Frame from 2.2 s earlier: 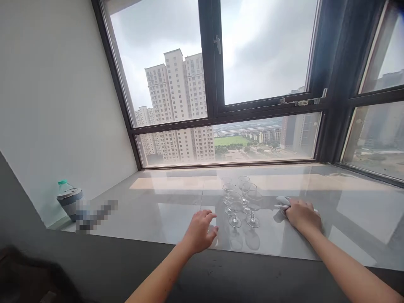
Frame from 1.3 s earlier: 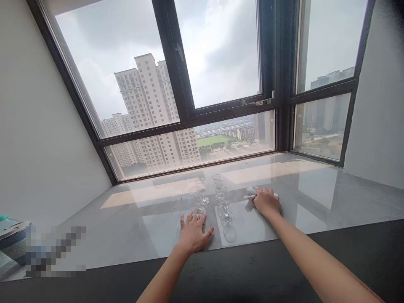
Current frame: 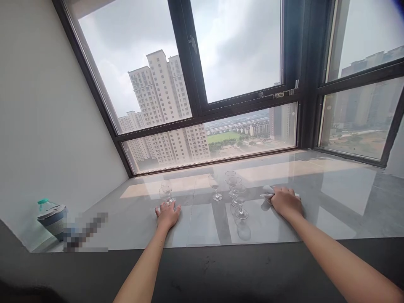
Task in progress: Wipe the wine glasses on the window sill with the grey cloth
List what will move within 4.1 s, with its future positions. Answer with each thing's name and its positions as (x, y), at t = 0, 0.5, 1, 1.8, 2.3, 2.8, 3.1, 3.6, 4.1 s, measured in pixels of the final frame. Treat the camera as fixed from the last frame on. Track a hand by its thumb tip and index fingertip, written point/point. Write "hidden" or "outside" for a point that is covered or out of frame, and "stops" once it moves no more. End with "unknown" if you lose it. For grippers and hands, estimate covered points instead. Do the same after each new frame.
clear wine glass: (239, 204) (239, 204) (239, 204) (239, 204) (239, 204) (239, 204) (238, 201) (221, 205) (153, 216)
left hand: (179, 206)/(174, 203) (176, 205)/(171, 204) (174, 205)/(171, 205) (166, 210)/(170, 205) (168, 209)/(167, 205) (230, 220)/(229, 209) (244, 212)/(245, 208) (234, 230)/(229, 217) (163, 230)/(160, 223)

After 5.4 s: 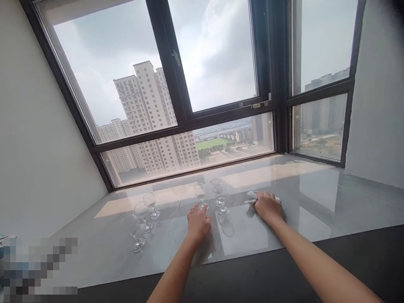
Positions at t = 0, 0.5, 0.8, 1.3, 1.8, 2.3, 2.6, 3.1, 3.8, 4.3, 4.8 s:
clear wine glass: (201, 196) (179, 197) (163, 202) stops
clear wine glass: (222, 199) (222, 199) (222, 199) (222, 199) (213, 201) (157, 215) stops
clear wine glass: (217, 189) (217, 189) (217, 189) (217, 189) (217, 189) (217, 189) (217, 189) (218, 190) (187, 215) (157, 224) (157, 223)
left hand: (207, 216)/(207, 204) (189, 214)/(188, 209) (174, 217)/(171, 211) (214, 221)/(213, 215) (225, 221)/(221, 210) (174, 233)/(170, 224) (168, 232)/(164, 225) (226, 212)/(222, 202) (197, 236)/(198, 227) (168, 241)/(169, 242) (166, 241)/(167, 240)

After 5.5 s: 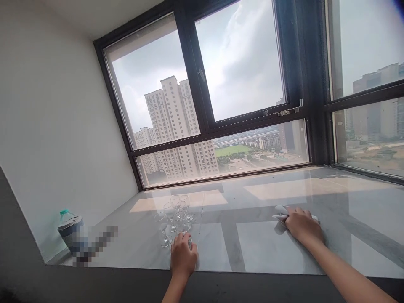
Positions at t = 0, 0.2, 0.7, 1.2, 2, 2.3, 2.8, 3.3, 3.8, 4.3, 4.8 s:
grey cloth: (282, 213) (281, 213) (282, 212) (281, 213) (282, 213) (282, 213) (282, 213) (282, 213) (275, 217) (240, 205) (214, 199)
clear wine glass: (183, 224) (183, 224) (184, 224) (187, 222) (208, 216) (209, 216) (209, 216) (210, 216) (210, 216) (212, 217) (215, 217)
left hand: (190, 242)/(192, 237) (191, 242)/(192, 238) (191, 242)/(193, 241) (194, 241)/(197, 241) (212, 233)/(218, 235) (210, 234)/(217, 234) (210, 233)/(217, 234) (210, 234)/(217, 234) (208, 235)/(216, 233) (207, 235)/(215, 235) (208, 236)/(217, 237)
right hand: (289, 213)/(288, 214) (288, 213)/(287, 213) (288, 214)/(288, 214) (287, 213)/(288, 213) (288, 214)/(287, 212) (289, 214)/(287, 213) (288, 213)/(288, 214) (288, 213)/(286, 210) (277, 219)/(278, 204) (241, 203)/(240, 197) (218, 207)/(216, 192)

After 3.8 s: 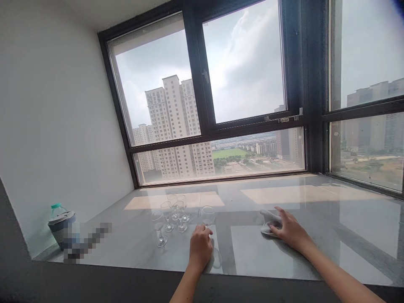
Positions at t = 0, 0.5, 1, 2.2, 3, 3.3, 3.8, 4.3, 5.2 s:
grey cloth: (271, 221) (238, 209) (212, 201) (222, 216) (220, 214) (212, 222) (210, 235) (212, 225) (215, 229)
clear wine glass: (207, 218) (209, 219) (212, 219) (216, 224) (206, 212) (200, 209) (198, 211) (225, 198) (255, 200)
left hand: (205, 237)/(213, 236) (204, 237)/(212, 237) (205, 238)/(214, 239) (204, 237)/(215, 236) (205, 233)/(212, 221) (206, 232)/(208, 218) (203, 233)/(202, 215) (209, 240)/(213, 224) (209, 238)/(214, 230)
right hand: (273, 224)/(275, 209) (240, 206)/(239, 200) (217, 209)/(215, 194) (226, 213)/(216, 191) (223, 212)/(226, 203) (213, 231)/(213, 215) (200, 221)/(206, 200) (219, 199)/(231, 187) (249, 199)/(263, 192)

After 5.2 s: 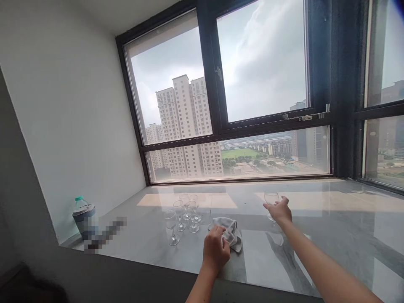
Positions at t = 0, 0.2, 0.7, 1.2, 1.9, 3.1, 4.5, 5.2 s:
grey cloth: (229, 232) (228, 232) (225, 234) (240, 232) (243, 229) (246, 229) (242, 228) (233, 236)
clear wine glass: (193, 215) (193, 215) (193, 214) (197, 212) (206, 216) (234, 229) (234, 226) (205, 218)
left hand: (222, 241)/(228, 233) (216, 236)/(220, 228) (202, 230)/(198, 221) (204, 231)/(205, 227) (207, 229)/(207, 227) (219, 237)/(229, 233) (230, 236)/(231, 242) (214, 221)/(218, 225)
right hand: (265, 202)/(281, 196) (263, 207)/(274, 197) (236, 239)/(228, 215) (254, 237)/(248, 216) (255, 230)/(258, 215) (250, 229)/(254, 214) (241, 233)/(244, 219) (246, 245)/(237, 221)

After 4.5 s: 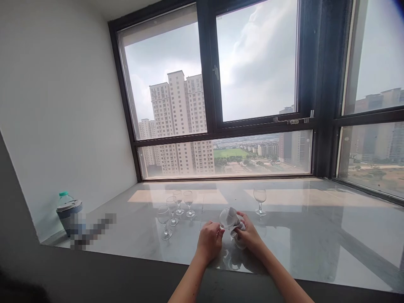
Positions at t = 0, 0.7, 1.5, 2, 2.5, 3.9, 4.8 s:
grey cloth: (232, 221) (224, 229) (230, 238) (231, 232) (223, 231) (223, 231) (224, 226)
clear wine glass: (225, 220) (198, 213) (230, 227) (228, 225) hidden (270, 209) (270, 209)
left hand: (221, 229)/(222, 235) (207, 215)/(210, 219) (220, 230)/(223, 232) (224, 233)/(223, 227) (222, 232)/(216, 214) (213, 230)/(217, 224) (167, 225)/(164, 222)
right hand: (231, 226)/(234, 214) (236, 237)/(228, 215) (227, 236)/(230, 211) (227, 234)/(228, 212) unknown

